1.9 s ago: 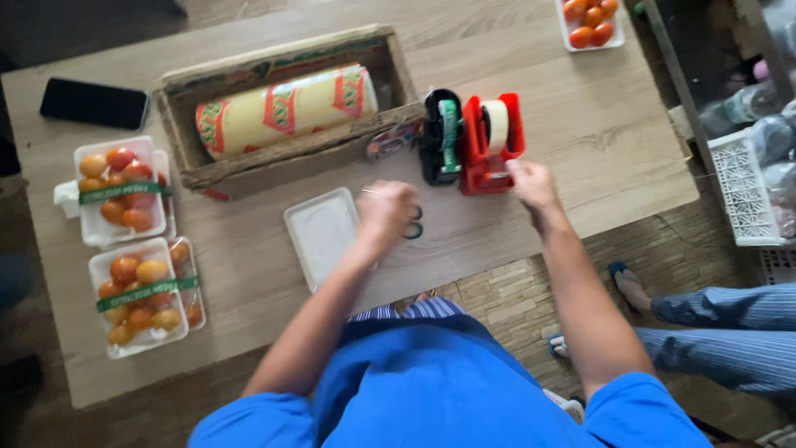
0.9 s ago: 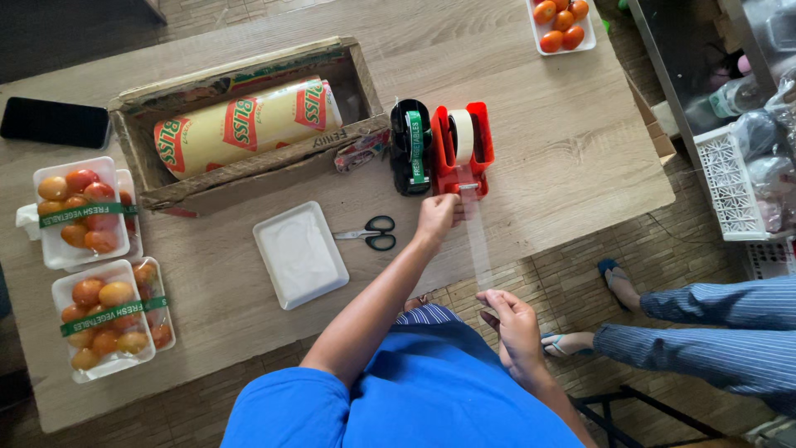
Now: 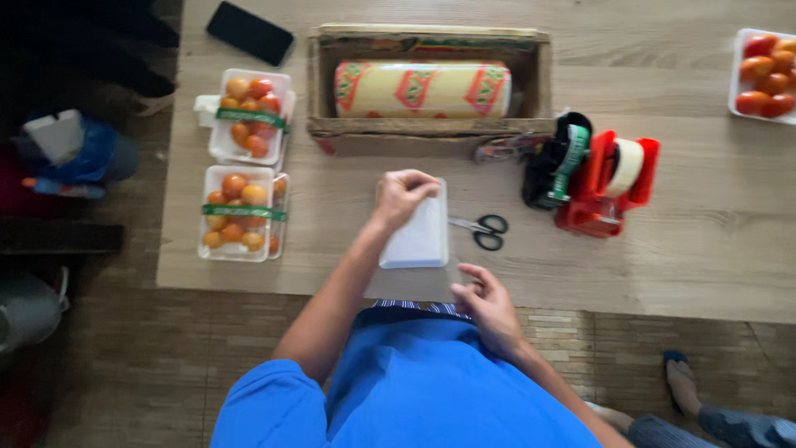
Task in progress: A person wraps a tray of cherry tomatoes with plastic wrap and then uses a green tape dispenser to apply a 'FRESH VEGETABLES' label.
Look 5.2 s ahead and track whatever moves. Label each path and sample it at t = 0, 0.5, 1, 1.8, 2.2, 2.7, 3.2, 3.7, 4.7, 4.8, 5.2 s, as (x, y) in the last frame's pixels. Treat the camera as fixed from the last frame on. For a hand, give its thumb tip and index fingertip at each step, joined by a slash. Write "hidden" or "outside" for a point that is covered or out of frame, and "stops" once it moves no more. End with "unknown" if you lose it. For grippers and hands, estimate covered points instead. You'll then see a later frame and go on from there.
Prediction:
plastic-wrapped white tray of tomatoes: (418, 229) (418, 229) (418, 229) (418, 229) (414, 221) (423, 220) (423, 222) (434, 217) (423, 211) (429, 219) (406, 190)
clear tape strip: (444, 234) (408, 229) (405, 232) (403, 236) (405, 238) (413, 237) hidden hidden hidden hidden hidden
left hand: (448, 193)/(447, 181) (404, 183)/(404, 178) (402, 185)/(403, 178) (397, 276)/(390, 274) (410, 242)/(388, 248) (430, 234)/(392, 223) (431, 226)/(415, 221) (430, 221)/(419, 217) (413, 198)/(408, 205) (418, 203)/(414, 209) (379, 174)/(394, 185)
right hand: (456, 294)/(464, 274) (412, 283)/(430, 273) (408, 282)/(427, 278) (408, 282)/(425, 280) (410, 279)/(425, 279) (411, 278)/(423, 279) (413, 277)/(425, 270) (421, 272)/(429, 266) (404, 271)/(436, 210) (404, 244)/(437, 185) (414, 298)/(411, 273)

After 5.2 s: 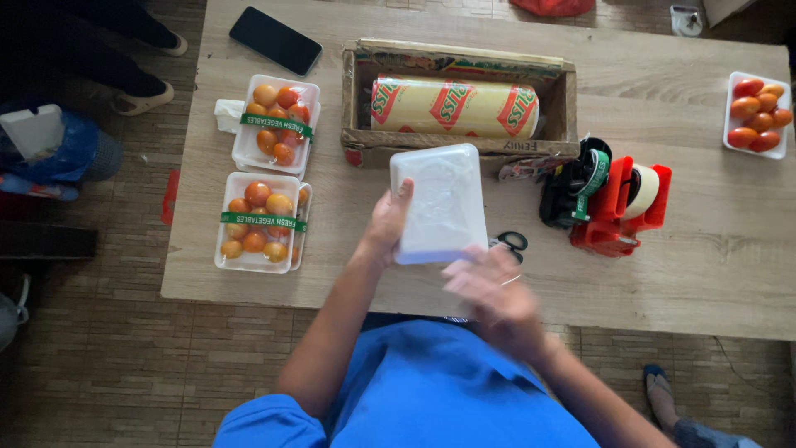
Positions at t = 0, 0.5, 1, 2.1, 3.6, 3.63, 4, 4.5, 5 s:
plastic-wrapped white tray of tomatoes: (439, 204) (459, 236) (415, 229) (409, 227) stops
green FRESH VEGETABLES tape strip: hidden hidden hidden hidden (560, 278) (559, 277) (553, 272) (422, 239) (416, 236)
left hand: (416, 187)/(425, 199) (439, 235)/(472, 265) (369, 216)/(387, 219) (510, 233)/(514, 219) (590, 231)/(578, 230) (589, 231)/(578, 231) (580, 226)/(575, 221) (419, 191)/(418, 182) (416, 184)/(419, 178)
right hand: (459, 312)/(458, 287) (507, 221)/(489, 214) (444, 212)/(445, 233) (588, 217)/(580, 217) (549, 331)/(544, 336) (549, 331)/(545, 336) (536, 329)/(527, 327) (435, 297)/(441, 273) (423, 288)/(439, 271)

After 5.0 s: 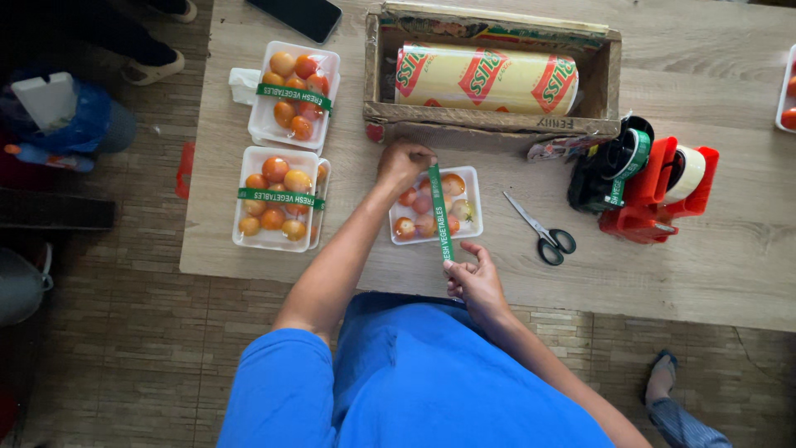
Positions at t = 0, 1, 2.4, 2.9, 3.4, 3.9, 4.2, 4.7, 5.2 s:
plastic-wrapped white tray of tomatoes: (434, 205) (434, 205) (437, 212) (450, 220) (469, 227) (361, 183) (257, 168) (272, 169) (252, 169)
green FRESH VEGETABLES tape strip: (442, 215) (440, 215) (444, 226) (448, 229) (460, 233) (360, 179) (266, 164) (279, 159) (253, 162)
left hand: (444, 161)/(447, 154) (438, 169)/(439, 163) (464, 199)/(447, 197) (481, 198)/(466, 206) (498, 197)/(502, 213) (362, 153)/(374, 146) (243, 123)/(237, 151) (262, 131)/(249, 159) (241, 128)/(229, 149)
right hand: (447, 269)/(463, 252) (443, 265)/(457, 262) (448, 267)/(461, 262) (463, 263)/(470, 247) (488, 235)/(499, 229) (474, 254)/(471, 263) (474, 252)/(472, 262) (475, 251)/(473, 259) (749, 196)/(727, 208)

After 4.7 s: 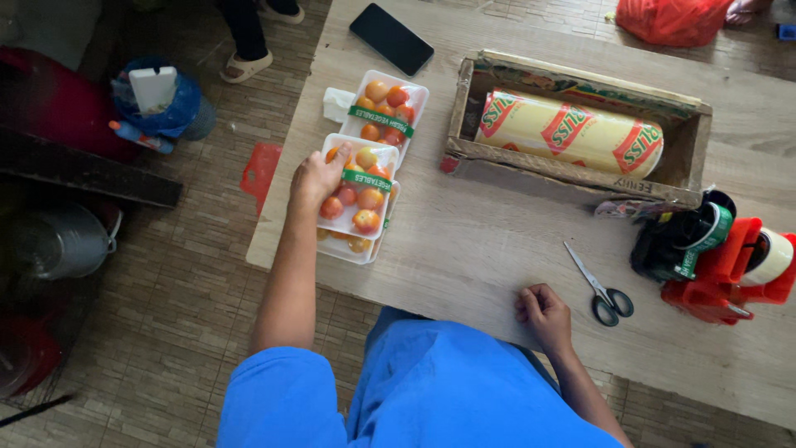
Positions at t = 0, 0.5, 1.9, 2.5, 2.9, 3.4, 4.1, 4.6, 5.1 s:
plastic-wrapped white tray of tomatoes: (354, 187) (333, 181) stops
unwrapped white tray of red tomatoes: outside outside outside outside (705, 213) (471, 252) (472, 250) (493, 244) (494, 243)
black-handled scissors: (598, 289) (598, 289) (598, 289) (598, 289) (598, 289) (598, 289) (577, 279) (616, 308) (616, 308)
green FRESH VEGETABLES tape strip: (363, 179) (334, 174) stops
left hand: (352, 151)/(330, 173) (336, 146)/(320, 162) (360, 252)/(345, 249) (459, 252)/(450, 243) (567, 238)/(562, 223) (428, 242)/(438, 242) (436, 242)/(436, 239) (455, 238)/(449, 236) (456, 225)/(459, 212)
right hand: (527, 297)/(524, 305) outside outside outside outside (522, 258)/(523, 244) (571, 281)/(574, 271) (560, 275)/(559, 269) (534, 268)/(535, 255)

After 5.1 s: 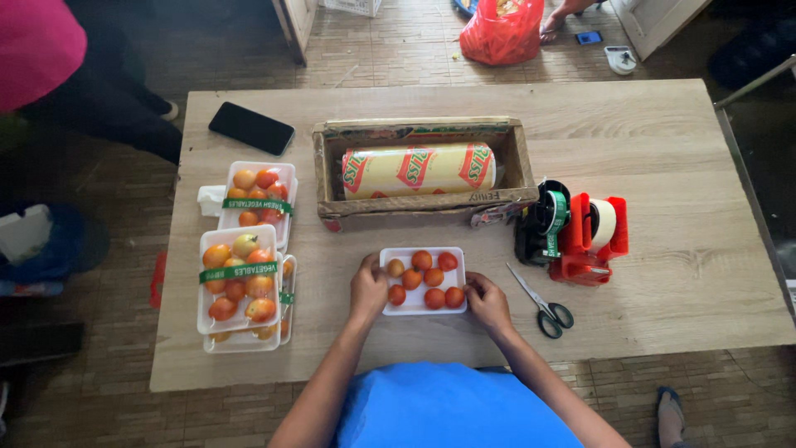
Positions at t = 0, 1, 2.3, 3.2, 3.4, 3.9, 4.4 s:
left hand: (382, 276)/(383, 263) (339, 202)/(339, 201) (360, 194)/(348, 170) stops
right hand: (464, 291)/(461, 278) (524, 190)/(520, 183) (489, 169)/(488, 163) stops

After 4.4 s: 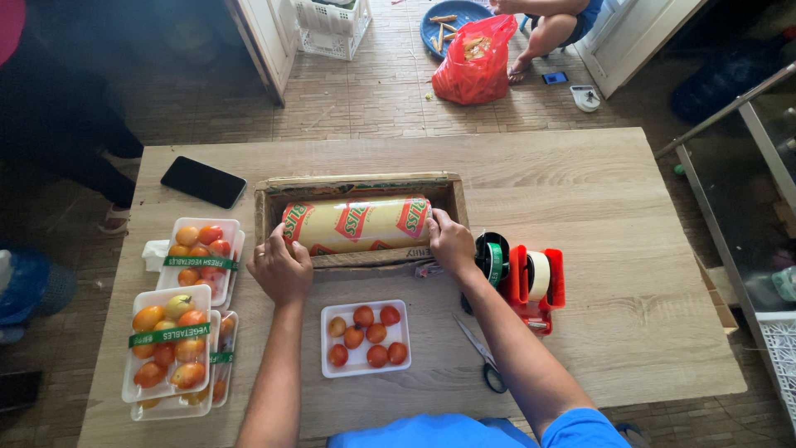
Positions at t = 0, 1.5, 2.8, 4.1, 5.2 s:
right hand: (430, 225)/(432, 216) (431, 224)/(431, 219) (424, 227)/(432, 218) (424, 223)/(434, 236) (428, 225)/(436, 221)

